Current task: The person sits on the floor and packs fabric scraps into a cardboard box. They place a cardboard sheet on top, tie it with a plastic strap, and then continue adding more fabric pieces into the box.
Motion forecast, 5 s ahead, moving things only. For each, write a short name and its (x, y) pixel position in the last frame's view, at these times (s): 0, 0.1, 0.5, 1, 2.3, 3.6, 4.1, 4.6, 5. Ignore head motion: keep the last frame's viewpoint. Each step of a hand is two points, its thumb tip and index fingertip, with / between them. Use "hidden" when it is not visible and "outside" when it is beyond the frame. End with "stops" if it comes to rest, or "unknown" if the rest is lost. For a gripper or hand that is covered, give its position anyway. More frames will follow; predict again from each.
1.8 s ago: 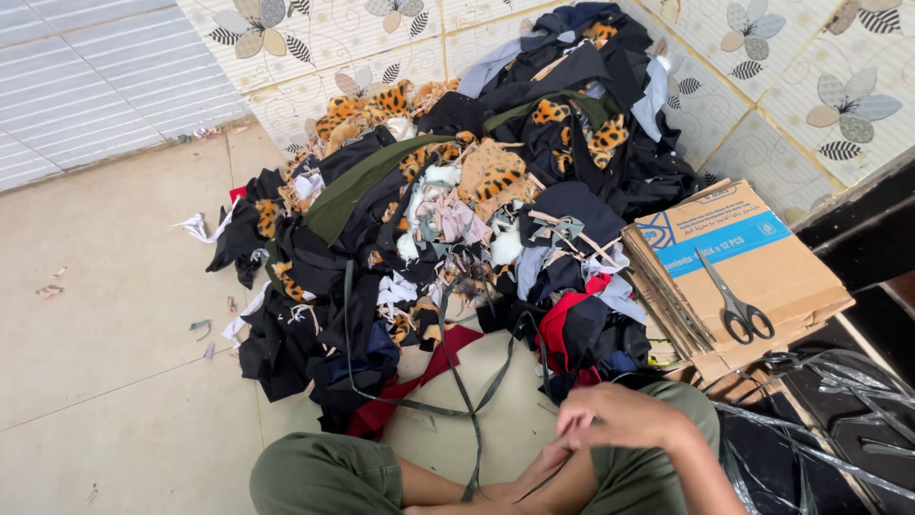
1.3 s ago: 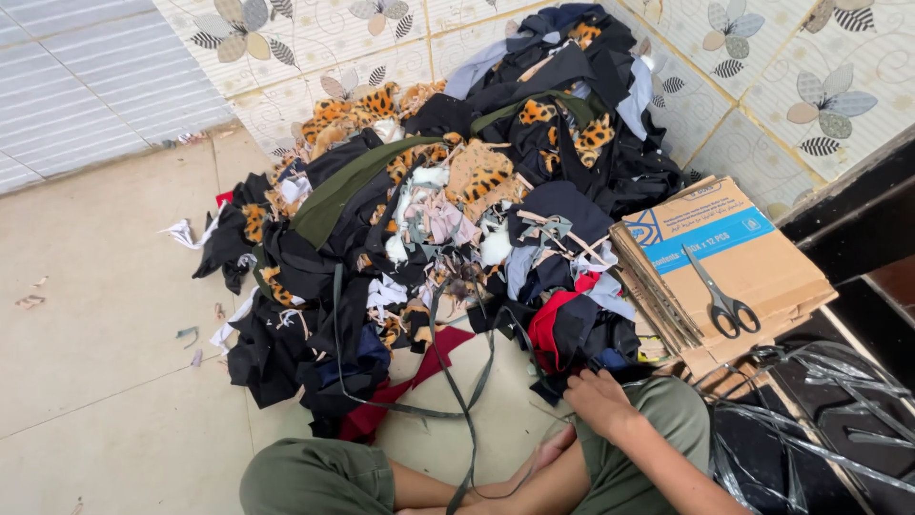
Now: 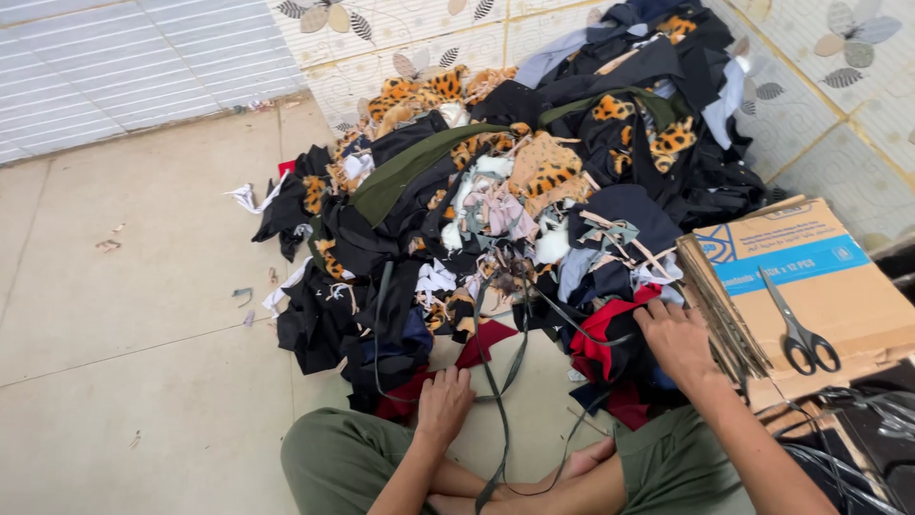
dark plastic strap: (496, 396) (499, 398) (493, 384) (487, 372) (503, 357) (497, 372) (494, 378) (508, 375) (505, 374)
left hand: (467, 388)/(462, 387) (487, 389)/(480, 366) (471, 391)/(473, 395) (442, 387)/(444, 386) (480, 384)/(505, 360) (486, 386)/(491, 386) (489, 388)/(491, 384) (489, 390)/(501, 383) (483, 393)/(493, 385)
right hand: (653, 324)/(643, 316) (658, 335)/(642, 314) (524, 367)/(506, 354) (546, 343)/(512, 316) (521, 372)/(508, 367) (610, 357)/(604, 351) (496, 420)/(489, 424) (529, 399)/(510, 374) (513, 392)/(506, 360)

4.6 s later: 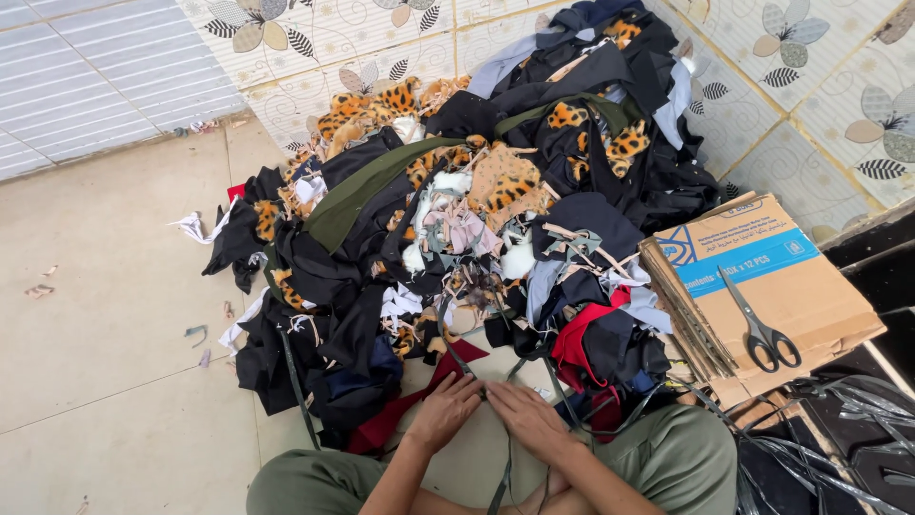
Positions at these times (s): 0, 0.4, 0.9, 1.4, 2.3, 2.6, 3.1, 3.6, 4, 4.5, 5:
dark plastic strap: (483, 393) (480, 393) (481, 396) (480, 396) (515, 395) (515, 395) (515, 395) (515, 395) (515, 395) hidden hidden
cardboard sheet with blue stripe: (766, 282) (766, 282) (766, 282) (766, 282) (765, 278) (750, 269) (828, 259) outside (765, 272) (501, 409) (482, 398)
black-handled scissors: (758, 328) (758, 328) (758, 328) (758, 328) (758, 328) (768, 320) (737, 317) (745, 311) (742, 315) stops
left hand: (466, 408)/(478, 399) (461, 411)/(470, 402) (462, 405)/(484, 396) (464, 405)/(479, 397) (701, 332)/(681, 303) (780, 346)/(714, 303) (740, 337)/(712, 303) (801, 296)/(762, 281) (658, 300)/(639, 294) (442, 455)/(432, 463) (425, 416)/(416, 402)
right hand: (507, 414)/(485, 390) (490, 409)/(481, 377) (487, 419)/(490, 379) (494, 433)/(482, 420) (770, 316)/(772, 297) (823, 303)/(851, 290) outside outside (855, 338)/(864, 315) (549, 396)/(547, 359) (528, 384)/(537, 355)

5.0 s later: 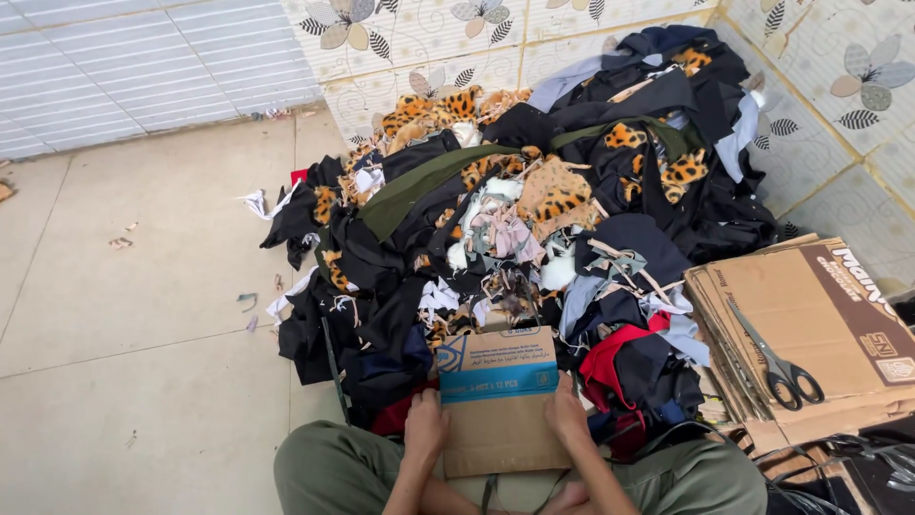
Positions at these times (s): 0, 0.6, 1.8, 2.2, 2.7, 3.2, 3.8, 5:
large leopard-print scrap with tan backing: (553, 190) (553, 190) (553, 190) (559, 191) (588, 233) (524, 326) (508, 361) (507, 356)
bunch of black fabric scraps: (389, 320) (389, 320) (389, 320) (389, 320) (389, 320) (389, 320) (389, 320) (386, 298)
left hand: (443, 412)/(436, 397) (518, 448)/(496, 385) (545, 313)/(548, 307) (553, 229)/(552, 228) (543, 213)/(568, 236) (498, 319)/(489, 313) (481, 370)/(466, 330) (433, 331)/(442, 318)
right hand: (549, 397)/(561, 371) (483, 342)/(461, 327) (543, 279)/(536, 266) (571, 201)/(580, 187) (602, 240)/(615, 216) (551, 352)/(567, 308) (537, 356)/(538, 346) (466, 312)/(464, 313)

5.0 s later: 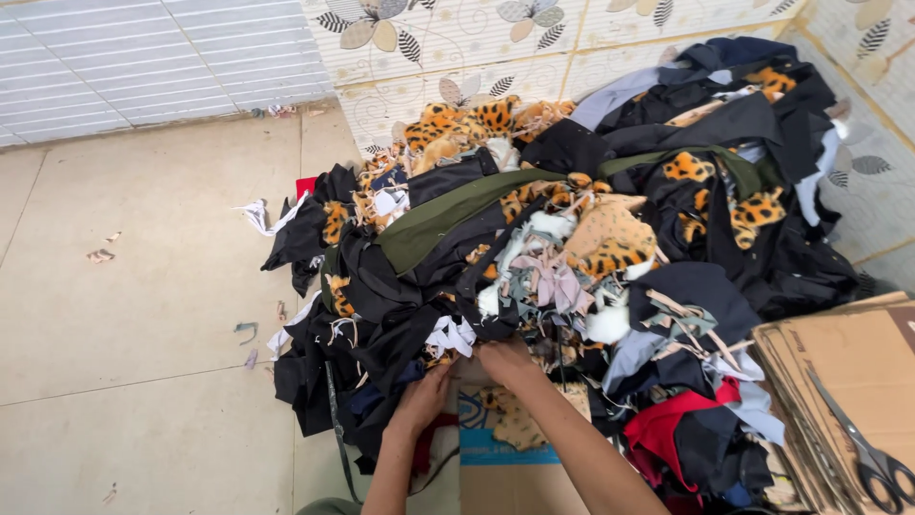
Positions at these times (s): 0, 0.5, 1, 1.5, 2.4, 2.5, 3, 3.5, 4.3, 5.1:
large leopard-print scrap with tan backing: (529, 415) (529, 415) (541, 419) (540, 420) (537, 414) (543, 414) (538, 415) (544, 420) (552, 420) (552, 420)
medium leopard-print scrap with tan backing: (610, 240) (610, 240) (610, 240) (610, 240) (610, 240) (610, 240) (610, 240) (610, 240) (602, 245) (601, 299)
bunch of black fabric scraps: (396, 343) (385, 333) (366, 336) (373, 349) (385, 377) stops
left hand: (446, 377)/(456, 362) (438, 377)/(444, 367) (384, 371)/(395, 361) (415, 395)/(404, 384) (501, 407)/(491, 391) (503, 403)/(504, 398) (513, 413)/(518, 407) (516, 410)/(520, 405) (577, 299)/(587, 301) (598, 311)/(588, 292)
right hand: (484, 356)/(480, 355) (487, 368)/(461, 359) (502, 450)/(495, 413) (503, 451)/(496, 414) (571, 426)/(580, 407) (572, 426)/(592, 408) (566, 412)/(563, 409) (538, 369)/(527, 348) (622, 292)/(630, 259) (657, 306)/(647, 298)

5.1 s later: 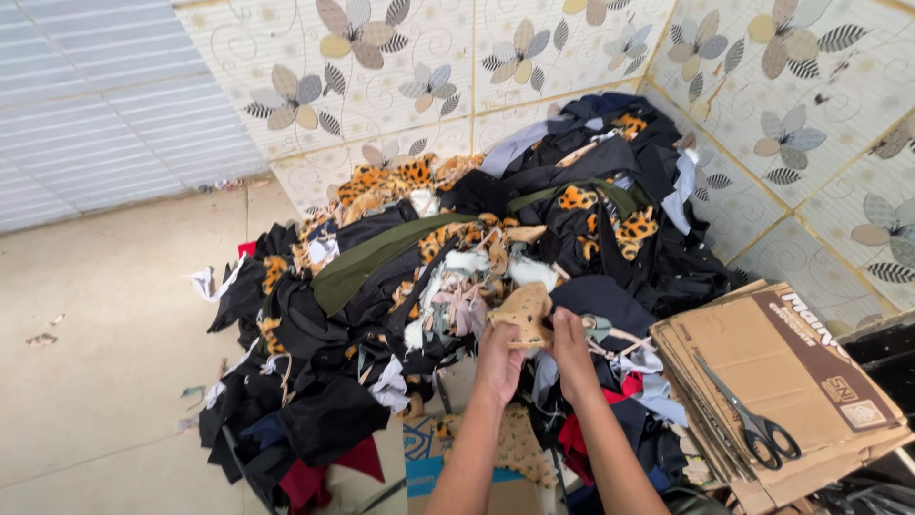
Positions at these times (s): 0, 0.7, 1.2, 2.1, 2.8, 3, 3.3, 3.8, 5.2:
medium leopard-print scrap with tan backing: (523, 315) (435, 460) (452, 456) (446, 437) (442, 447) stops
small leopard-print scrap: (442, 240) (442, 240) (442, 240) (442, 240) (449, 237) (446, 239) (480, 235) (483, 325) (516, 499)
left hand: (521, 325)/(514, 310) (413, 430)/(411, 429) (435, 443)/(435, 412) (468, 419)/(448, 388) (454, 330)/(455, 311) (452, 306)/(455, 300) (453, 316)/(449, 302) (466, 313)/(460, 297) (494, 489)/(495, 498)
right hand: (559, 311)/(558, 308) (449, 481)/(458, 471) (467, 452)/(456, 417) (485, 412)/(471, 395) (442, 264)/(437, 260) (448, 257)/(450, 257) (498, 231)/(491, 225) (497, 344)/(494, 329) (515, 509)/(526, 496)

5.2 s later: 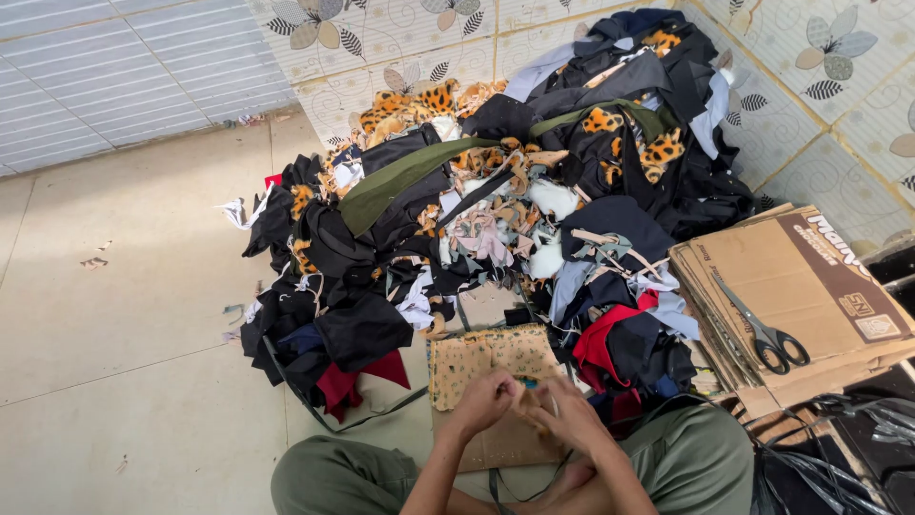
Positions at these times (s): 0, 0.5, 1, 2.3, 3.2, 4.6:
small leopard-print scrap: (529, 401) (527, 382) (519, 388) stops
small tan furry scrap: (548, 157) (548, 157) (548, 157) (548, 157) (530, 172) (541, 326)
left hand: (508, 393)/(509, 399) (500, 390)/(497, 402) (482, 374)/(478, 367) (501, 324)/(484, 293) (533, 169)/(532, 173) (525, 332)/(527, 319)
right hand: (528, 408)/(538, 399) (543, 377)/(549, 371) (552, 394)/(551, 402) (506, 348)/(504, 330) (555, 188)/(556, 188) (556, 310)/(556, 306)

